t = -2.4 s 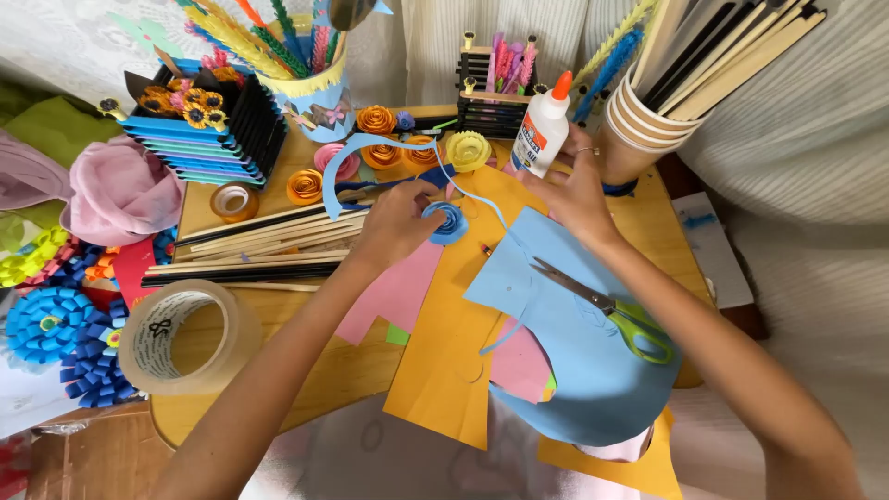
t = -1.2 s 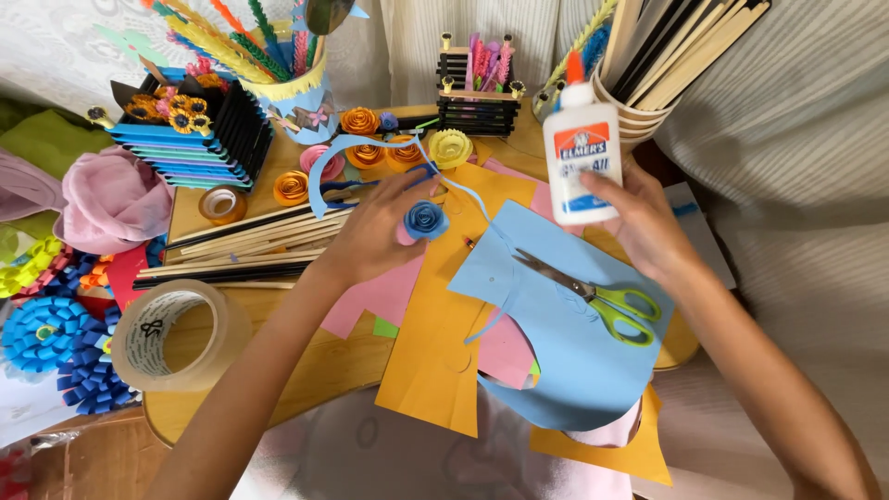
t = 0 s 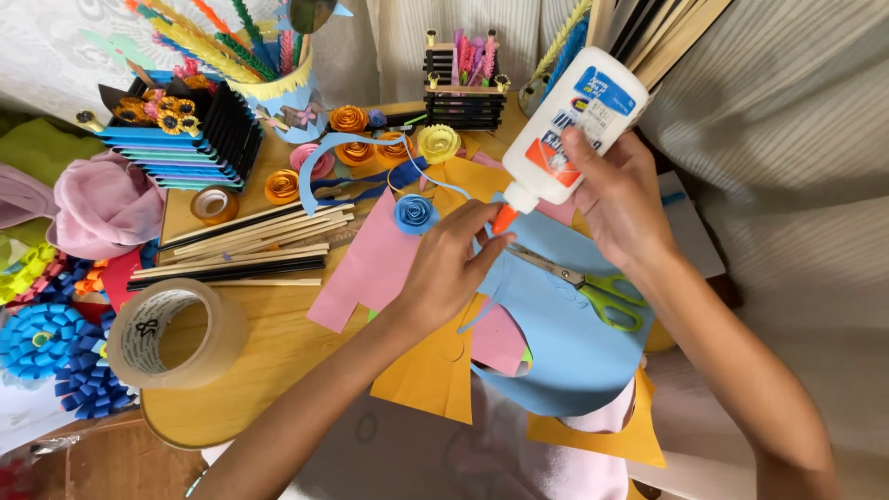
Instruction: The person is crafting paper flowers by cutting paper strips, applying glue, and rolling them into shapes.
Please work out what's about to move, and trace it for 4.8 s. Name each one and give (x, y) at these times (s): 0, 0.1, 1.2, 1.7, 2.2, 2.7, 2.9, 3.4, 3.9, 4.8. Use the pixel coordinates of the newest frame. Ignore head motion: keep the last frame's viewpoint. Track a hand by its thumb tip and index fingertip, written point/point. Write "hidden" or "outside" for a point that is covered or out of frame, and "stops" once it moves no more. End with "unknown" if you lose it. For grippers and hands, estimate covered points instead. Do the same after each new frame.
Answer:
white Elmer's glue bottle with orange nozzle: (574, 128) (566, 139) (567, 143) (551, 162) (553, 199) (578, 209) (587, 209) (584, 213) (584, 209) (724, 166)
left hand: (511, 237)/(506, 212) (516, 247)/(514, 225) (493, 247)/(506, 232) (495, 237)/(509, 233) (518, 287)/(542, 298) (537, 338)/(562, 332) (538, 342)/(563, 338) (543, 337)/(565, 340) (536, 335)/(562, 335) (436, 350)/(441, 352)
right hand: (568, 123)/(563, 121) (575, 123)/(556, 130) (569, 130)/(564, 138) (559, 152)/(548, 158) (570, 180)/(536, 177) (603, 199)/(563, 190) (612, 200)/(573, 185) (608, 203)/(571, 189) (607, 199)/(569, 179) (706, 185)/(733, 152)

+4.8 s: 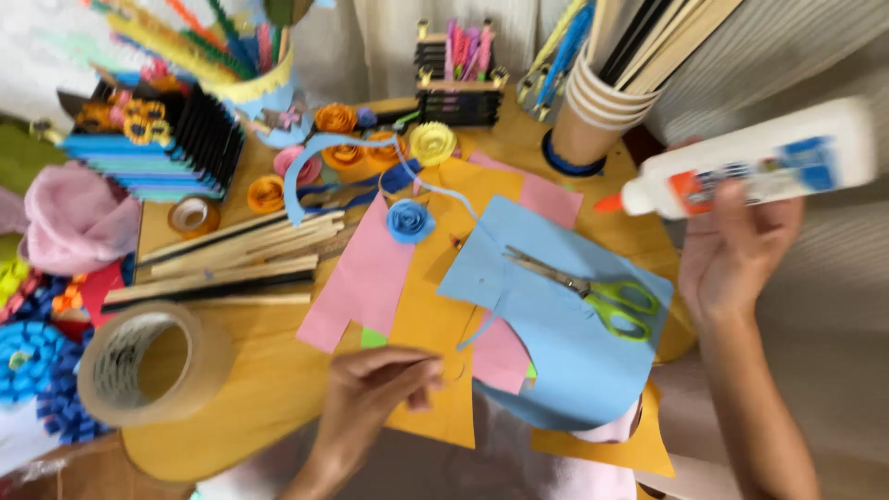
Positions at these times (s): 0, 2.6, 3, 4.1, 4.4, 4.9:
white Elmer's glue bottle with orange nozzle: (750, 167) (606, 250) (608, 251) (379, 378) (443, 350) (492, 302)
green-handled scissors: (588, 289) (588, 289) (588, 289) (576, 287) (573, 284) (563, 292)
left hand: (436, 366)/(441, 368) outside/(415, 499) unknown
right hand: (730, 188)/(760, 151) (626, 231)/(585, 248) (626, 232)/(587, 246) (584, 285)/(584, 252) (572, 294)/(572, 278) (560, 294)/(575, 275)

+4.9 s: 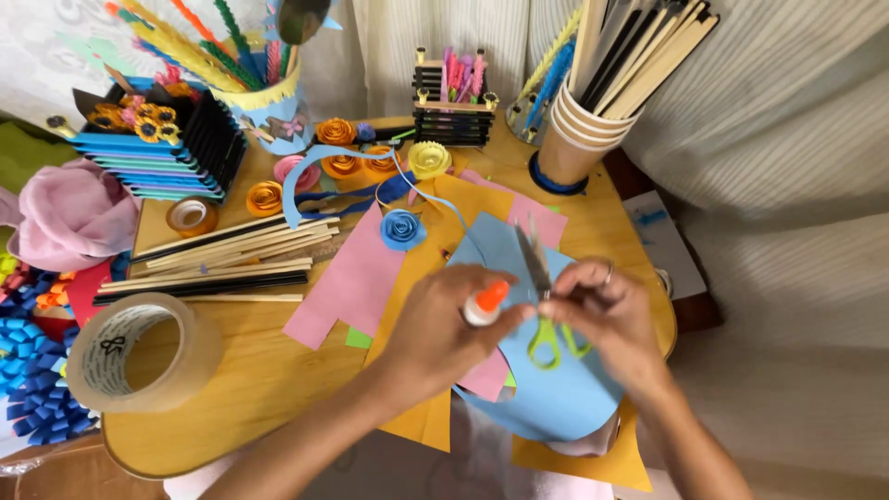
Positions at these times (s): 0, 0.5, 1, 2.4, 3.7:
white Elmer's glue bottle with orange nozzle: (479, 306) (482, 350) (515, 354) (428, 290) (415, 288)
green-handled scissors: (546, 299) (538, 282) (627, 285) (621, 370) (589, 333)
left hand: (520, 311)/(508, 302) (523, 354)/(483, 371) (546, 357)/(518, 357) (490, 290)/(463, 319) (467, 283)/(455, 306)
right hand: (544, 304)/(558, 287) (578, 319)/(576, 302) (681, 245)/(653, 233) (544, 376)/(547, 348) (542, 312)/(539, 296)

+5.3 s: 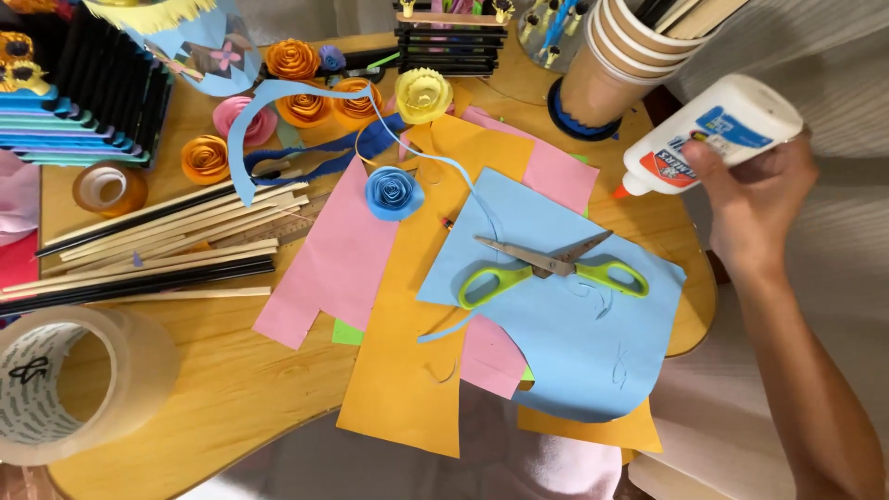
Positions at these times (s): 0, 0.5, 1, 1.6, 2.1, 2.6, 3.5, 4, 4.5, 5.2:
white Elmer's glue bottle with orange nozzle: (708, 136) (713, 125) (730, 130) (658, 293) (682, 299) (670, 298) (663, 300) (674, 300) (595, 275) (449, 345)
right hand: (693, 141)/(739, 112) (699, 124)/(730, 100) (732, 121)/(750, 113) (702, 279)/(657, 255) (727, 311)/(689, 264) (706, 306)/(676, 260) (703, 298)/(663, 260) (714, 305)/(673, 261) (633, 243)/(589, 237) (476, 351)/(487, 373)

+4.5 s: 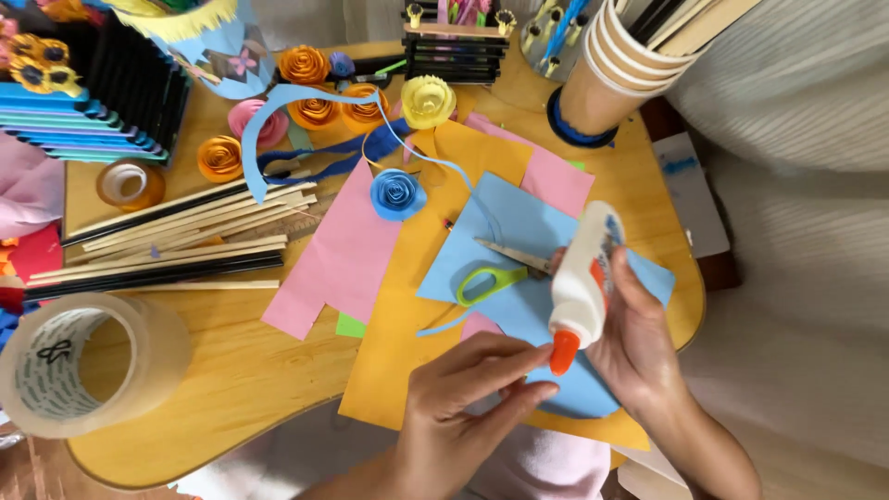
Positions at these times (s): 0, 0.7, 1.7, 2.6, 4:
white Elmer's glue bottle with orange nozzle: (585, 278) (442, 335) (415, 326) (412, 316) (433, 322)
left hand: (552, 392)/(549, 352) (472, 324)/(473, 301) (495, 335)/(466, 334) (499, 333)/(477, 311) (516, 343)/(502, 298)
right hand: (621, 249)/(581, 242) (470, 345)/(480, 367) (522, 337)/(519, 309) (524, 321)/(523, 307) (534, 321)/(527, 311)

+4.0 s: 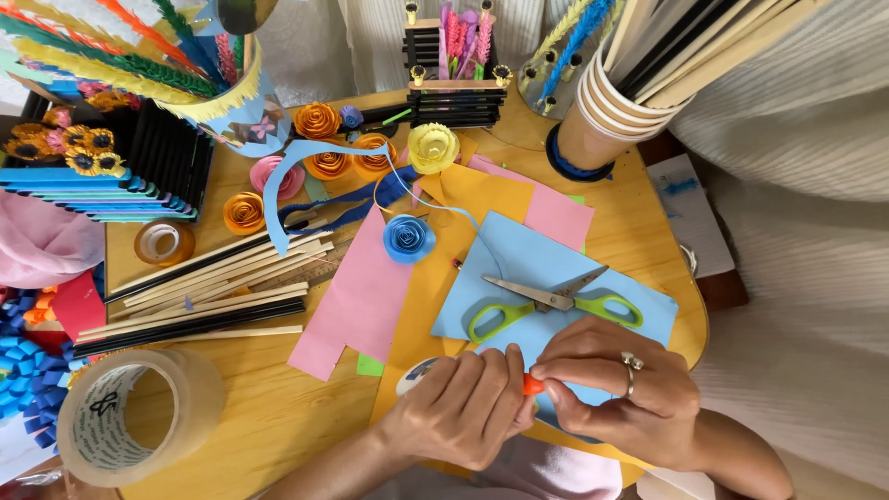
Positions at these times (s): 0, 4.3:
white Elmer's glue bottle with orange nozzle: (451, 382) (618, 319)
left hand: (529, 400)/(514, 353) (475, 491)/(451, 455)
right hand: (544, 380)/(538, 371) (633, 338)/(602, 312)

